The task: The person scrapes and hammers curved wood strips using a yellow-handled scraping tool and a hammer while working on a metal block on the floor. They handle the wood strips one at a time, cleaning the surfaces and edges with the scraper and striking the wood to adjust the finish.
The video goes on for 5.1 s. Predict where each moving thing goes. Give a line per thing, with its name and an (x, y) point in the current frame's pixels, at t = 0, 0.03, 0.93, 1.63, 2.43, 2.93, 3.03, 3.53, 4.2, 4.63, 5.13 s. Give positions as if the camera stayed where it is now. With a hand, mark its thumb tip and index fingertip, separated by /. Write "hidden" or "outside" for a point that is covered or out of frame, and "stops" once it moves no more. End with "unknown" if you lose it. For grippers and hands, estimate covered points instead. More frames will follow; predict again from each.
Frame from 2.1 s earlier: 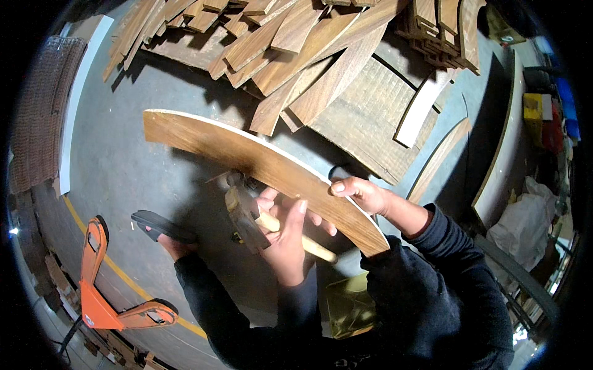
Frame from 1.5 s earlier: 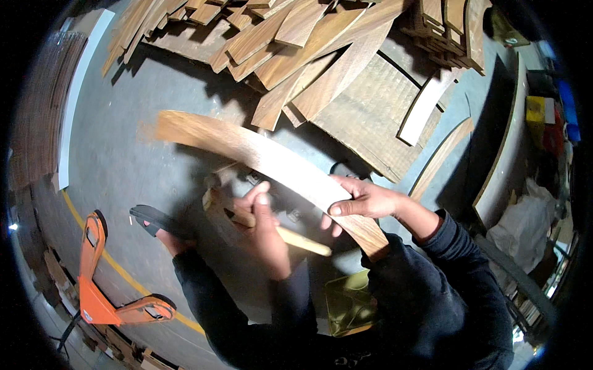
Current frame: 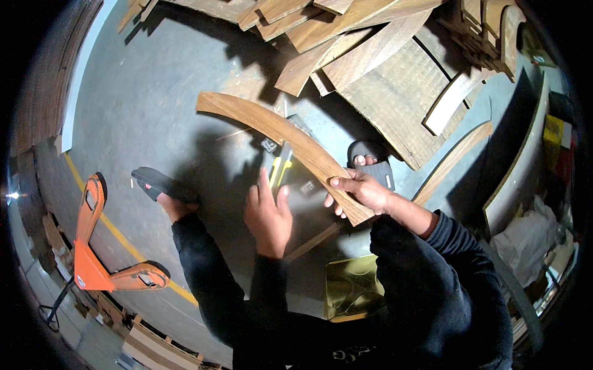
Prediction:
curved wood strip: (292, 139) (292, 139) (294, 143) (290, 140) (299, 130) (291, 147) (293, 148) (287, 137) outside outside (395, 321)
yellow-handled scraper: (280, 166) (283, 169) (282, 183) (277, 170) (279, 151) (274, 162) (276, 167) (272, 175) outside outside outside
left hand: (283, 189)/(266, 170) (284, 191)/(270, 173) (292, 207)/(274, 191) (279, 192)/(263, 169) (279, 168)/(262, 151) (278, 183)/(259, 163) (278, 186)/(259, 166) (276, 194)/(260, 173) outside outside outside/(323, 362)
right hand: (331, 179)/(327, 182) (331, 180)/(327, 183) (331, 182)/(325, 183) (326, 179)/(320, 175) (315, 170)/(312, 165) (339, 174)/(322, 177) (340, 172)/(323, 176) (339, 172)/(324, 174) outside unknown

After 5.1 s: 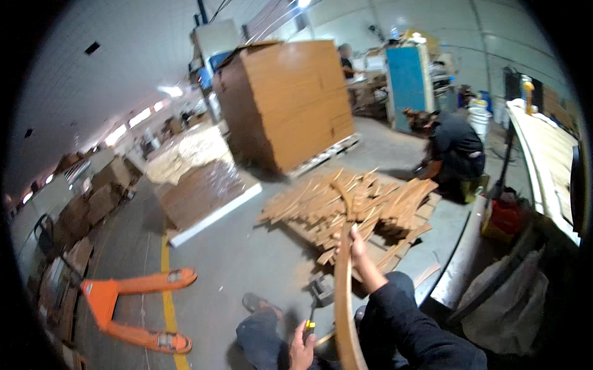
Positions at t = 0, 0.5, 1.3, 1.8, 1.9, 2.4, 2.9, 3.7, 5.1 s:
curved wood strip: (344, 301) (346, 320) (338, 312) (318, 317) (309, 330) (293, 353) (292, 354) (350, 290) (325, 337)
yellow-handled scraper: (309, 325) (330, 337) (344, 340) (305, 326) (294, 337) (291, 363) (285, 369) hidden (325, 358)
left hand: (316, 335)/(306, 326) (329, 342)/(325, 333) (353, 341)/(343, 336) (307, 330)/(303, 327) (297, 341)/(290, 336) outside/(284, 363) outside/(279, 365) (322, 352)/(317, 345) (328, 363)/(318, 357)
right hand: (355, 228)/(337, 234) (338, 268)/(322, 276) (335, 264)/(314, 283) (330, 338)/(326, 333) (324, 344)/(319, 342) (315, 366)/(312, 366) (314, 367)/(312, 367) (347, 306)/(363, 281) (343, 348)/(336, 341)

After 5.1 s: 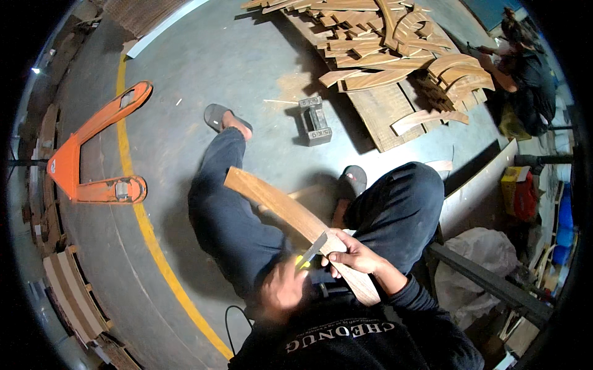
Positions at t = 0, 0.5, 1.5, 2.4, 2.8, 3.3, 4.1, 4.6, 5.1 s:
yellow-handled scraper: (303, 262) (301, 265) (304, 264) (283, 264) (305, 259) (299, 259) (301, 269) (300, 264) (305, 257)
left hand: (305, 272)/(294, 257) (303, 275)/(292, 261) (307, 274)/(293, 259) (289, 275)/(276, 263) (308, 267)/(296, 255) (303, 271)/(292, 259) (306, 273)/(295, 260) (304, 273)/(293, 260) (308, 267)/(298, 253)

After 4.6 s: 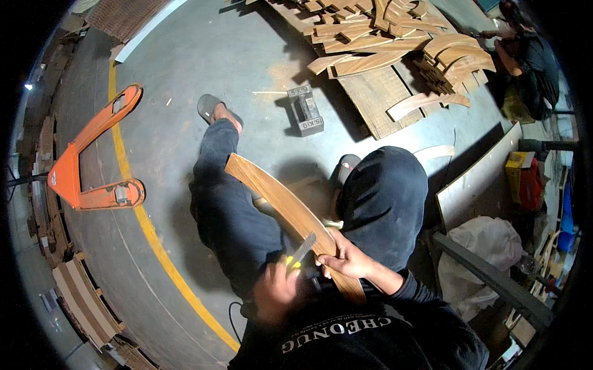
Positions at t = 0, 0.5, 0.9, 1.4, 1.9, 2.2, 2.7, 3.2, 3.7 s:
yellow-handled scraper: (294, 262) (298, 255) (295, 260) (287, 256) (301, 252) (296, 262) (294, 267) (294, 262) (300, 250)
left hand: (297, 271)/(286, 257) (301, 264)/(291, 251) (300, 268)/(290, 255) (291, 268)/(281, 257) (304, 260)/(292, 247) (299, 270)/(290, 257) (300, 273)/(288, 260) (300, 270)/(290, 258) (303, 263)/(291, 250)

